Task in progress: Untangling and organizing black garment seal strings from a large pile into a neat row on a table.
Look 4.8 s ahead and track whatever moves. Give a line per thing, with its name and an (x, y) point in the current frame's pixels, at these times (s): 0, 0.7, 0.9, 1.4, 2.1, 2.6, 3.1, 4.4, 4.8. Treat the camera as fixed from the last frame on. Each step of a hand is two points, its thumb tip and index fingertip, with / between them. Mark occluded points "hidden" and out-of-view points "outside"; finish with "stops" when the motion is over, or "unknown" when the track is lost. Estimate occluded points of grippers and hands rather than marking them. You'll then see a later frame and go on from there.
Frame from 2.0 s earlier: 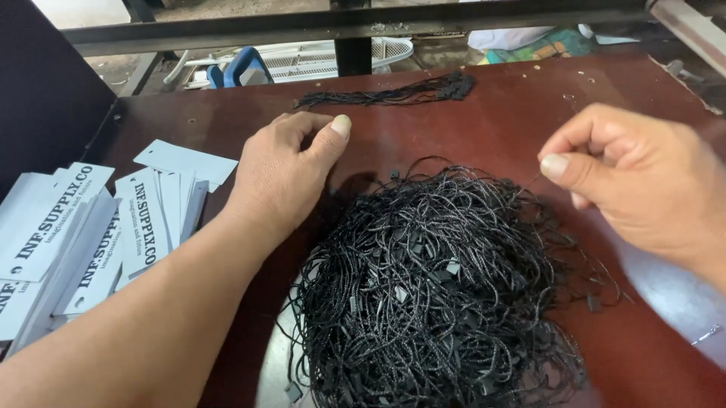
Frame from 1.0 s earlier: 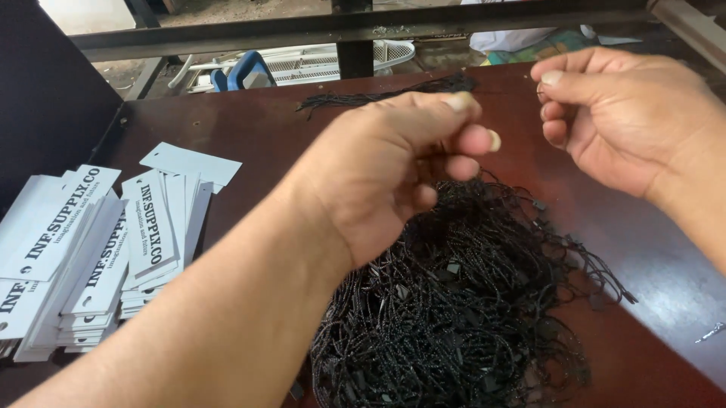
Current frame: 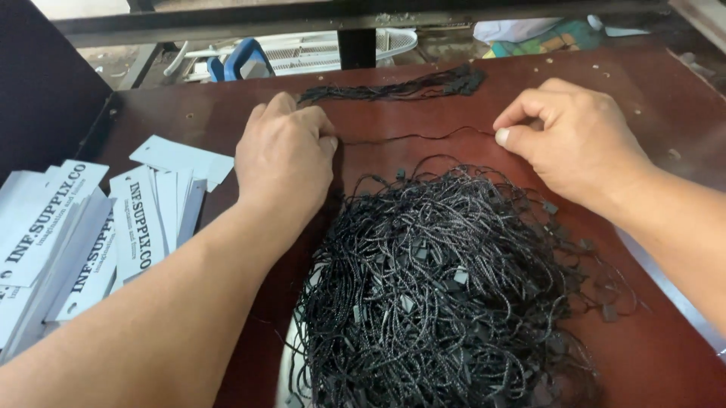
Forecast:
black seal string: (417, 136) (422, 123) (411, 107) (404, 99) hidden hidden hidden hidden hidden
black seal string: hidden hidden hidden hidden hidden (532, 216) (476, 156) (439, 144) (447, 135)
left hand: (325, 134)/(329, 140) (361, 146)/(334, 123) (368, 130)/(325, 107) (367, 120)/(323, 89) (339, 126)/(316, 112) (337, 125)/(317, 117) (452, 144)/(438, 86) (302, 127)/(319, 125) (414, 171)/(412, 150)
right hand: (503, 131)/(499, 135) (510, 138)/(502, 114) (485, 129)/(491, 99) (469, 118)/(485, 77) (530, 217)/(526, 210) (549, 214)/(542, 221) (486, 131)/(484, 110) (524, 136)/(517, 129) (528, 127)/(520, 128)

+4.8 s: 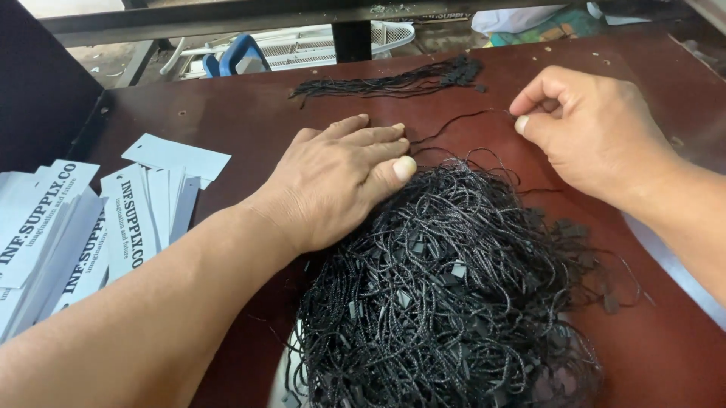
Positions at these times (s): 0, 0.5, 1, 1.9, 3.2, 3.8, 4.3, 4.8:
black seal string: (442, 128) (424, 121) (414, 120) (402, 101) hidden hidden hidden hidden
bundle of straightened black seal strings: (388, 84) (388, 84) (388, 84) (388, 84) (375, 76) (384, 79) stops
left hand: (408, 165)/(408, 144) (374, 150)/(340, 116) (377, 149)/(341, 115) (384, 126)/(325, 97) (372, 117)/(318, 88) stops
right hand: (525, 119)/(517, 120) (521, 107)/(505, 109) (506, 140)/(496, 99) (462, 122)/(469, 92) (432, 100)/(423, 35) (448, 90)/(443, 70) (444, 90)/(445, 53) (450, 83)/(449, 62)

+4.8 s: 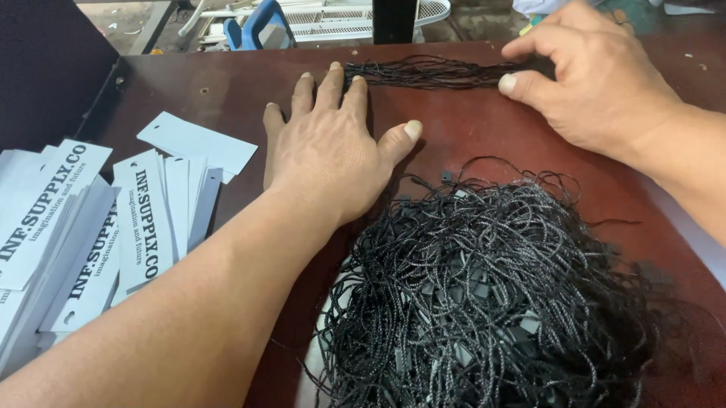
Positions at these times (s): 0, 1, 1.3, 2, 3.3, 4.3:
black seal string: hidden hidden hidden hidden (612, 229) (527, 108)
bundle of straightened black seal strings: (437, 74) (477, 96) stops
left hand: (414, 120)/(357, 79) (346, 51)/(309, 37) (370, 136)/(365, 130) (391, 161)/(377, 148) (392, 171)/(382, 144) (485, 129)/(483, 131)
right hand: (508, 80)/(509, 54) (635, 137)/(635, 100) (625, 252)/(596, 215) (642, 239)/(646, 253) (665, 196)/(654, 185) (718, 76)/outside

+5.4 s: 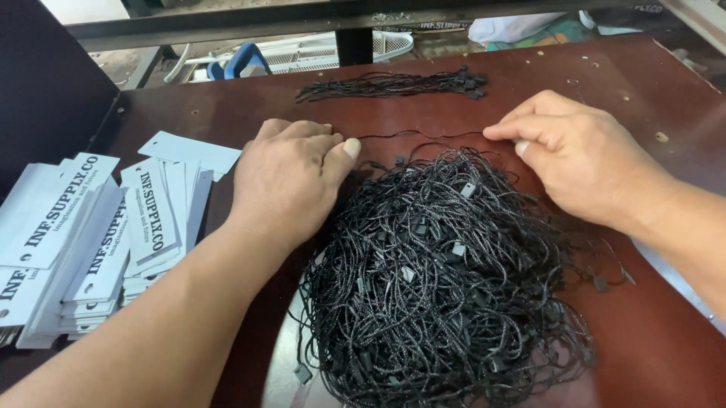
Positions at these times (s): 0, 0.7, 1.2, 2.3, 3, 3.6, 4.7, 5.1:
black seal string: (417, 133) (396, 105) hidden hidden hidden hidden hidden hidden
black seal string: hidden hidden hidden (508, 171) (517, 169) (482, 81) (479, 76) (487, 91)
left hand: (352, 142)/(342, 148) (350, 110)/(320, 111) (343, 104)/(304, 81) (356, 162)/(334, 146) (352, 144)/(341, 138) (477, 108)/(465, 129) (475, 83)/(460, 84) (488, 99)/(482, 109)
right hand: (524, 144)/(487, 136) (482, 112)/(467, 103) (508, 98)/(498, 73) (537, 163)/(535, 174) (535, 153)/(524, 163) (511, 40)/(504, 29) (521, 49)/(533, 39) (503, 62)/(513, 54)

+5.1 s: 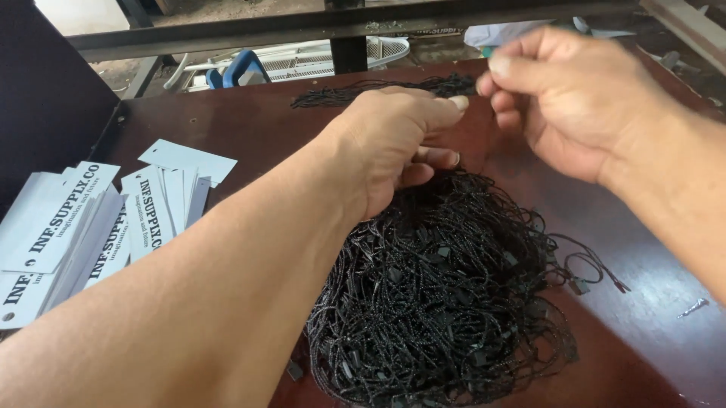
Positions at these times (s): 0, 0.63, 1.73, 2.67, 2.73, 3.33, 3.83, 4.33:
black seal string: (470, 97) (429, 89) (429, 134) (386, 114) (383, 114) (385, 128) (387, 126) (380, 133)
left hand: (469, 105)/(464, 115) (337, 104)/(351, 113) (377, 127)/(364, 129) (355, 155)/(329, 128) stops
right hand: (486, 69)/(494, 61) (520, 67)/(524, 64) (507, 140)/(478, 127) (462, 132)/(428, 114) (462, 132)/(426, 117) (460, 130)/(433, 121) (463, 130)/(436, 118) (453, 128)/(423, 118)

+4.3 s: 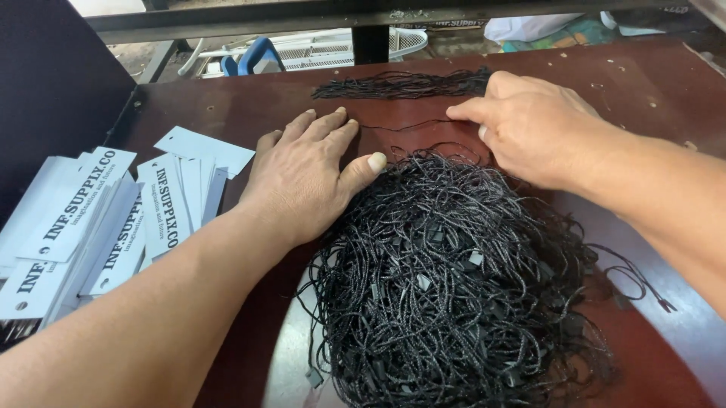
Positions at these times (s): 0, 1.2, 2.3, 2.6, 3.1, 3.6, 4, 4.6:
black seal string: (406, 127) (420, 91) hidden hidden hidden hidden hidden hidden
black seal string: hidden hidden hidden (512, 177) (524, 177) (524, 172) (507, 135) (504, 139)
left hand: (382, 154)/(353, 120) (395, 115)/(359, 94) (400, 186)/(377, 153) (400, 183)/(377, 156) (394, 172)/(376, 156) (385, 146)/(374, 140) (541, 155)/(529, 147) (470, 167)/(495, 160)
right hand: (484, 125)/(451, 114) (480, 122)/(489, 88) (516, 187)/(502, 183) (537, 171)/(529, 177) (543, 173)/(560, 168) (567, 161)/(544, 148) (524, 102)/(516, 89) (578, 71)/(580, 53)

